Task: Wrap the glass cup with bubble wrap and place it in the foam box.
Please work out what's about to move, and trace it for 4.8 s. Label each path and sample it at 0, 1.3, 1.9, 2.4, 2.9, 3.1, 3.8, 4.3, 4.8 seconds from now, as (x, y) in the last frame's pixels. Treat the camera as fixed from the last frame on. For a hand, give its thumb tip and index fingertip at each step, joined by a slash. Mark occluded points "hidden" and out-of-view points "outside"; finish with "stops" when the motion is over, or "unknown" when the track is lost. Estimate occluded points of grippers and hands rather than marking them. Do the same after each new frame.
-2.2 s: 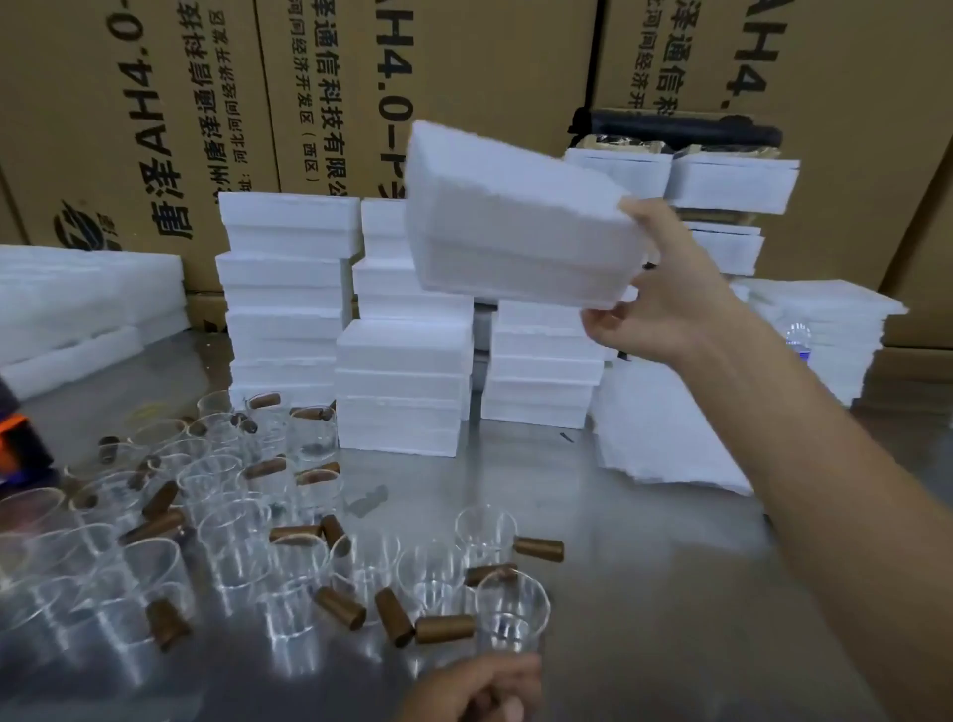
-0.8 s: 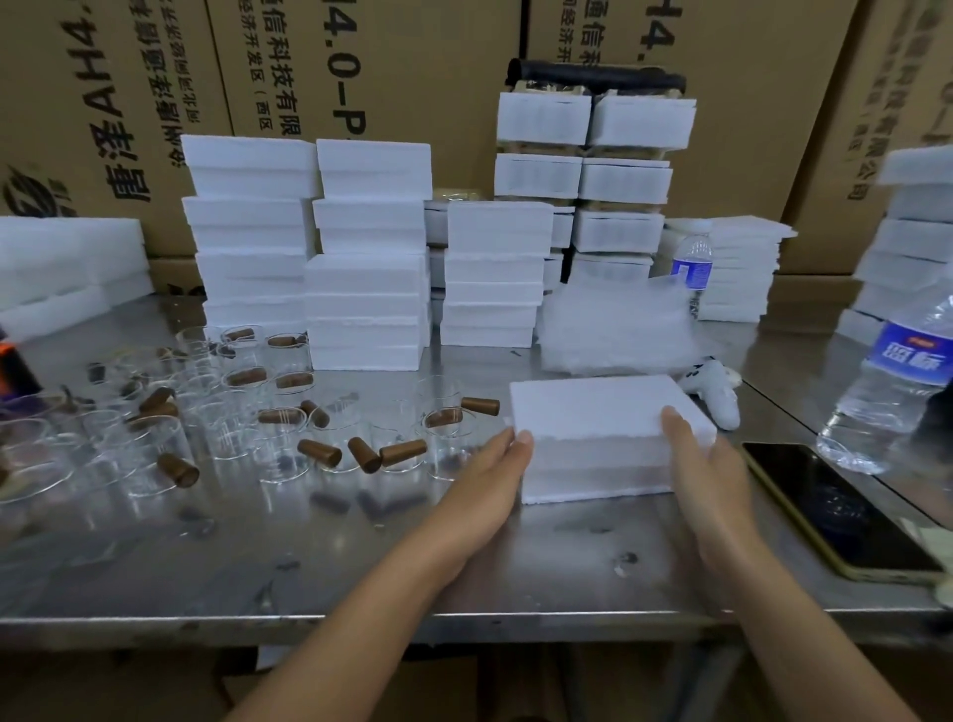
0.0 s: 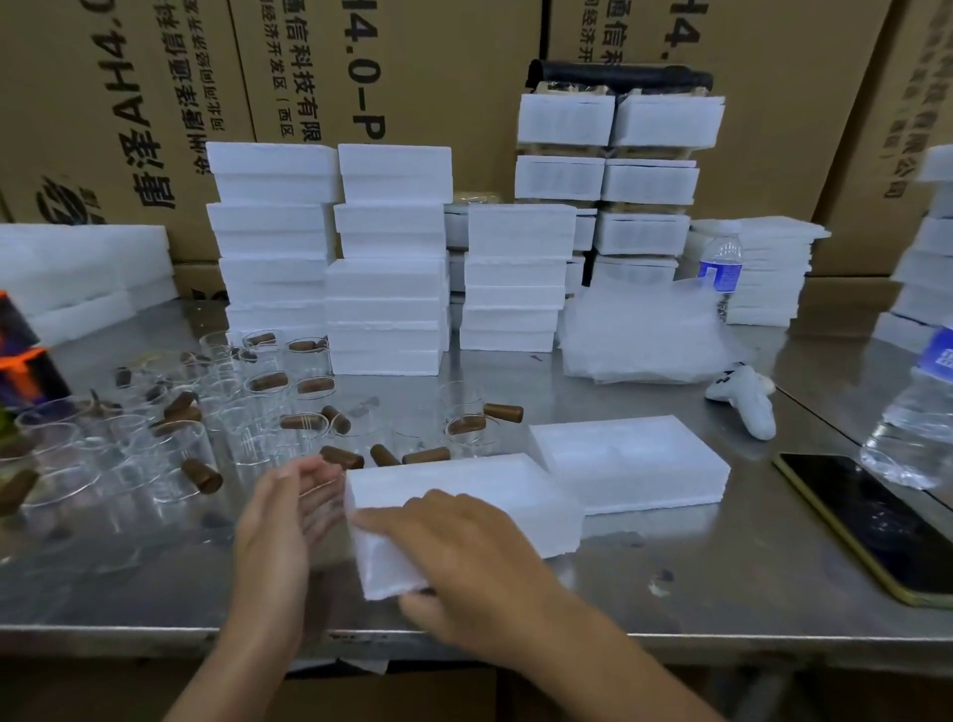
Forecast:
white foam box lid: (465, 514) (449, 478) (468, 480) stops
glass cup with wooden handle: (471, 444) (473, 419) (503, 398) (539, 365) (515, 340) (473, 337) (461, 345) (437, 320) (468, 327)
bubble wrap sheet: (649, 330) (649, 330) (649, 330) (649, 330) (649, 330) (649, 330) (642, 326) (496, 405) (488, 414)
left hand: (286, 465)/(324, 460) (391, 515)/(395, 448) (356, 457)/(350, 429) (544, 344)/(523, 325) (484, 306)/(501, 298) (439, 306)/(463, 297) (417, 315)/(446, 302) (387, 292)/(424, 278) (435, 283)/(455, 281)
right hand: (395, 574)/(351, 499) (467, 410)/(470, 392) (497, 372)/(505, 390) (550, 348)/(561, 361) (537, 325)/(540, 308) (569, 301)/(572, 294) (616, 297)/(614, 305) (470, 429)/(468, 422) (530, 319)/(517, 325)

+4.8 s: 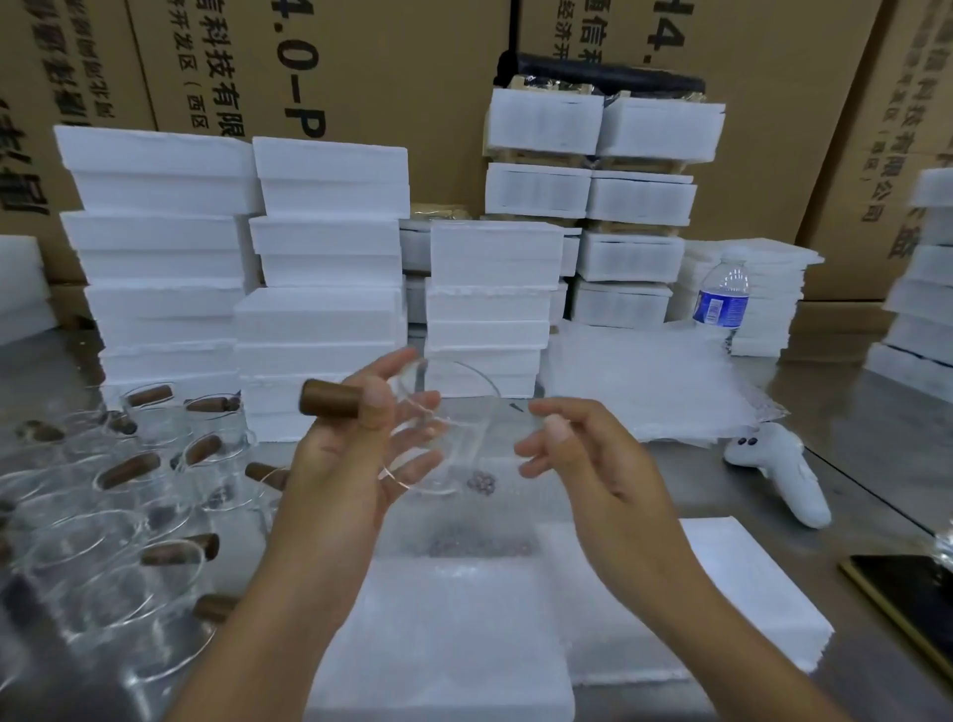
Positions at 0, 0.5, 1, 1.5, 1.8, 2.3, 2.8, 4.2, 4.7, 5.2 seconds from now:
glass cup with wooden handle: (442, 424) (497, 477) (520, 468) (502, 456) (587, 395) (639, 390) (593, 400) hidden (563, 413) (529, 438)
bubble wrap sheet: (469, 529) (469, 529) (469, 529) (469, 529) (469, 529) (453, 501) (523, 514) (588, 468) (644, 475) (596, 452)
left hand: (386, 369)/(421, 350) (532, 439)/(522, 399) (584, 521)/(538, 416) (501, 492)/(495, 399) (545, 503)/(512, 384) (585, 491)/(555, 497) (513, 427)/(527, 433) (536, 336)/(519, 377) (529, 373)/(527, 386) (528, 403)/(527, 391)
right hand: (546, 416)/(519, 413) (531, 438)/(507, 432) (581, 413)/(553, 411) (536, 495)/(513, 539) (610, 424)/(589, 443) (646, 421)/(618, 437) (615, 432)/(603, 470) unknown

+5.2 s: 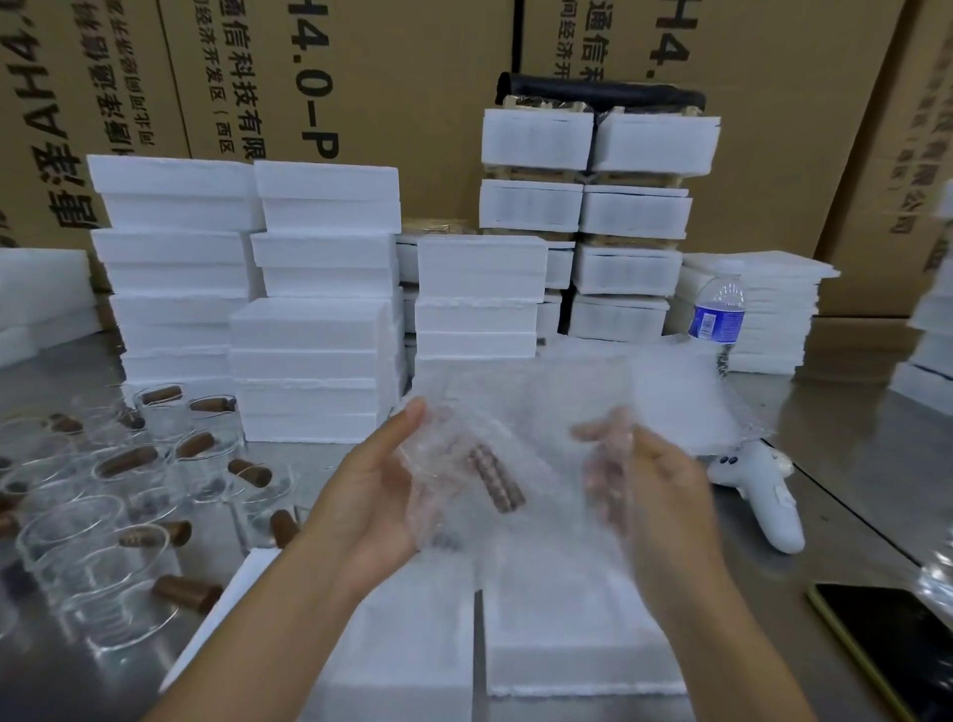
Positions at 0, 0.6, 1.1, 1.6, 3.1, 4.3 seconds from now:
glass cup with wooden handle: (451, 444) (412, 436) (479, 490) (444, 470) (456, 503) (457, 498)
bubble wrap sheet: (529, 462) (487, 410) (540, 429) (480, 391) (471, 440) (471, 487)
left hand: (438, 409)/(463, 399) (402, 426)/(429, 389) (479, 531)/(473, 438) (433, 484)/(456, 421) (459, 507)/(485, 454) (511, 534)/(493, 443)
right hand: (604, 407)/(571, 437) (541, 455)/(530, 458) (611, 424)/(599, 424) (571, 411)/(541, 410) (509, 483)/(488, 523) (504, 478)/(450, 488)

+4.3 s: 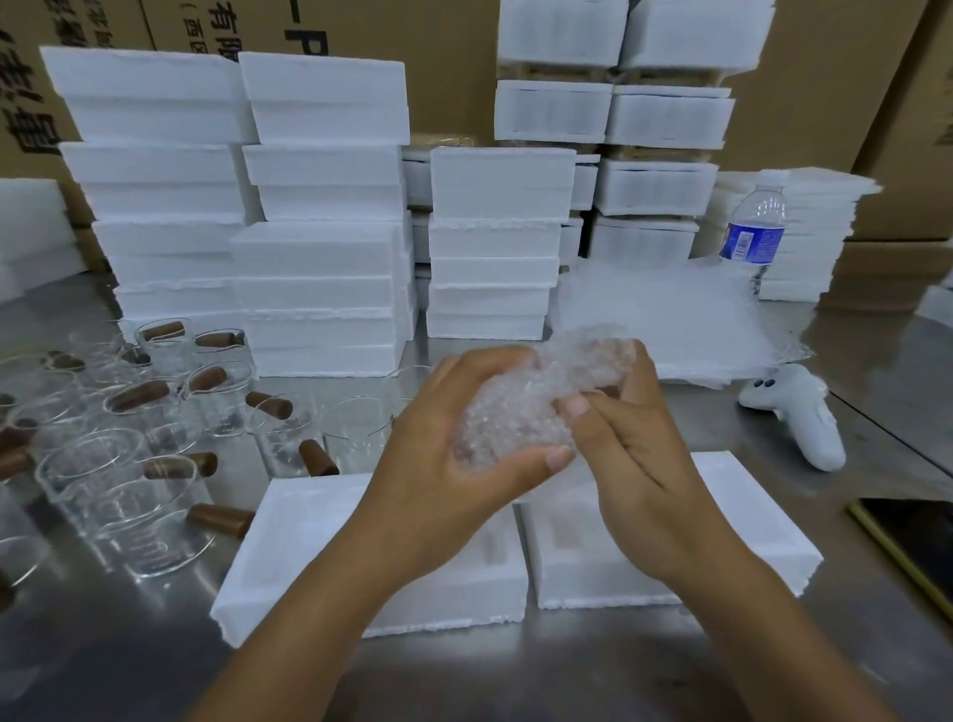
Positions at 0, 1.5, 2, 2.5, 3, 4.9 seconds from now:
white foam box lid: (375, 555) (375, 555) (375, 555) (375, 555) (375, 555) (566, 193)
glass cup with wooden handle: (518, 412) (520, 407) (542, 416) (634, 447) (612, 486) (595, 487)
bubble wrap sheet: (536, 399) (534, 409) (554, 420) (641, 447) (621, 487) (611, 484)
left hand: (581, 448)/(556, 352) (561, 433)/(534, 355) (554, 423)/(537, 361) (631, 439)/(607, 372) (611, 482)/(615, 433) (496, 226)/(411, 123)
right hand: (569, 390)/(509, 402) (610, 350)/(552, 356) (612, 383)/(584, 392) (704, 411)/(673, 426) (644, 454)/(646, 465) (771, 387)/(726, 374)

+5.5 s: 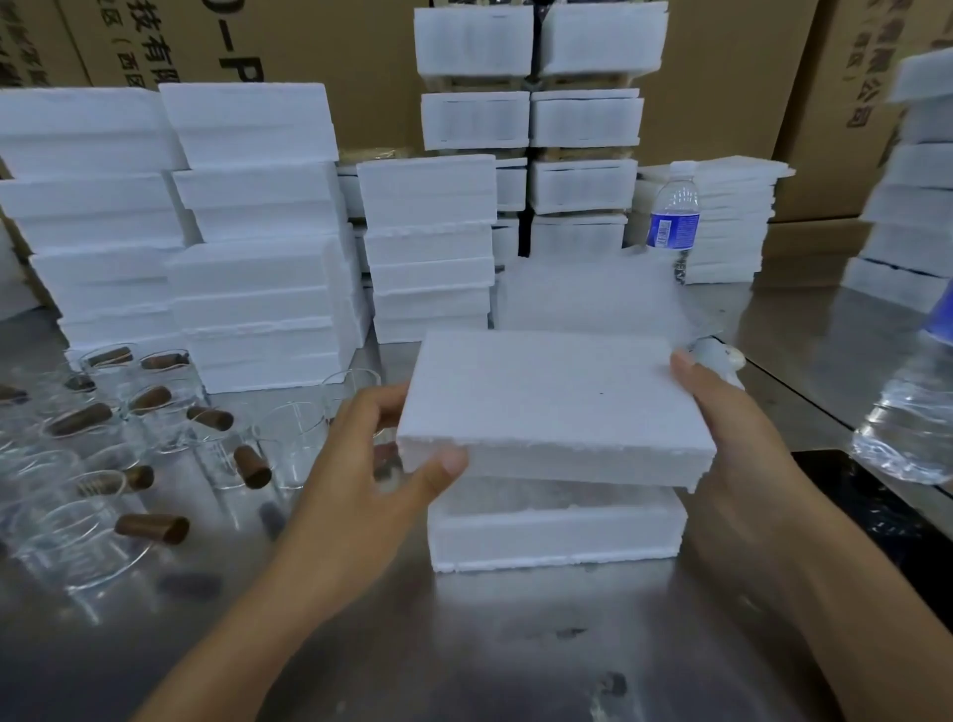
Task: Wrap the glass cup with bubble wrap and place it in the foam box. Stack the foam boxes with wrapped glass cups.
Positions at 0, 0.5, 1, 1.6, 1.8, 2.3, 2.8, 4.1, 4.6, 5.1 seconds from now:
white foam box lid: (554, 405) (541, 436) (542, 457) (539, 453) (559, 428) (561, 375) (524, 369) (410, 333) (388, 327) (382, 327)
white foam box base: (555, 518) (555, 518) (547, 540) (540, 538) (559, 501) (556, 432) (524, 431) (404, 378) (388, 372) (383, 372)
glass cup with wooden handle: hidden hidden (344, 405) (344, 405) (344, 405) (344, 405) (343, 393) (346, 431) (349, 424) (349, 422)
glass cup with wooden handle: (295, 439) (295, 439) (295, 439) (295, 439) (295, 439) (295, 439) (295, 439) (256, 455) stops
left hand: (460, 457)/(434, 385) (465, 486)/(439, 393) (449, 487)/(441, 415) (480, 525)/(432, 404) (464, 515)/(411, 408) (469, 517)/(461, 464) (400, 439)/(382, 375) (381, 404)/(357, 422) (380, 405)/(372, 412) (384, 425)/(357, 436)
right hand: (661, 359)/(646, 365) (629, 379)/(606, 396) (621, 409)/(593, 402) (516, 568)/(509, 456) (557, 528)/(538, 427) (549, 429)/(546, 353) (552, 424)/(588, 352) (452, 371)/(481, 317) (431, 359)/(452, 312) (572, 355)/(544, 316)

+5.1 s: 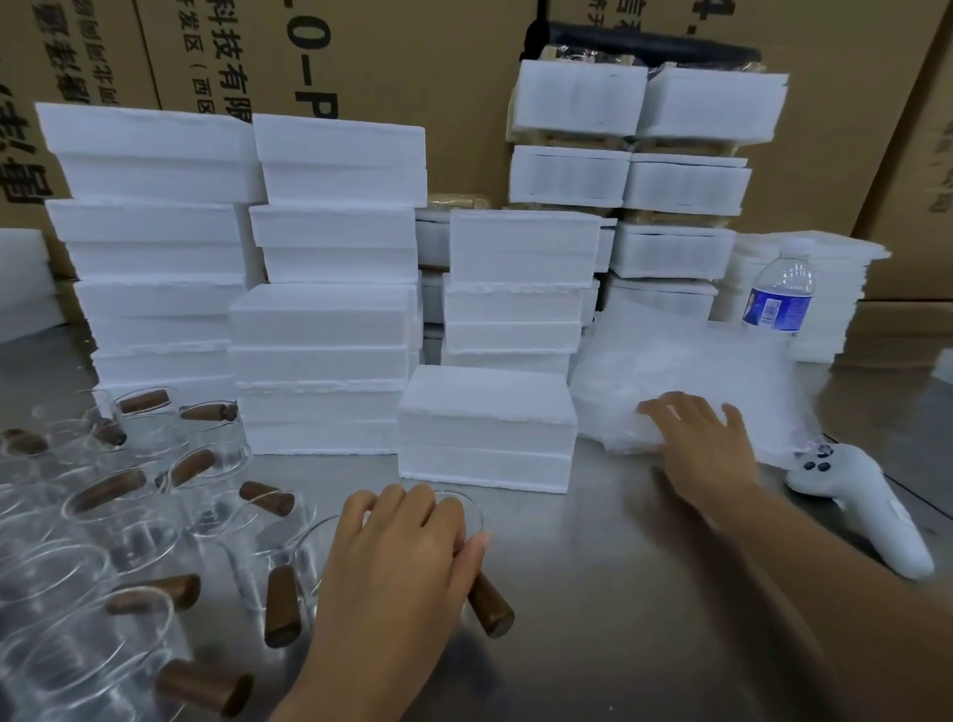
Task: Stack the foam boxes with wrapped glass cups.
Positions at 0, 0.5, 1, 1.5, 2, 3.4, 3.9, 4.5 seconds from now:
white foam box lid: (487, 409) (487, 409) (516, 400) stops
white foam box base: (484, 466) (484, 466) (512, 452) stops
white foam box lid: (524, 231) (524, 231) (524, 231) (524, 231) (516, 227) (742, 526) (759, 552) (762, 457)
white foam box base: (521, 268) (521, 268) (521, 268) (521, 268) (516, 271) (723, 597) (727, 612) (720, 608)
glass cup with wooden handle: (447, 529) (448, 527) (447, 529) (444, 523) (444, 511) (447, 557) stops
glass cup with wooden handle: (338, 563) (340, 558) (339, 562) (333, 557) (333, 535) (349, 601) stops
left hand: (489, 537)/(457, 550) (480, 527)/(447, 553) (479, 531)/(445, 553) (471, 522)/(429, 548) (465, 490)/(435, 537) (659, 697)/(646, 550) outside/(694, 596) (672, 676)/(640, 545)
right hand: (673, 444)/(640, 395) (621, 439)/(621, 379) (532, 454)/(517, 387) (556, 255)/(577, 239) (565, 211)/(579, 256) (858, 495)/(822, 520) (841, 510)/(797, 553) (824, 465)/(869, 409)

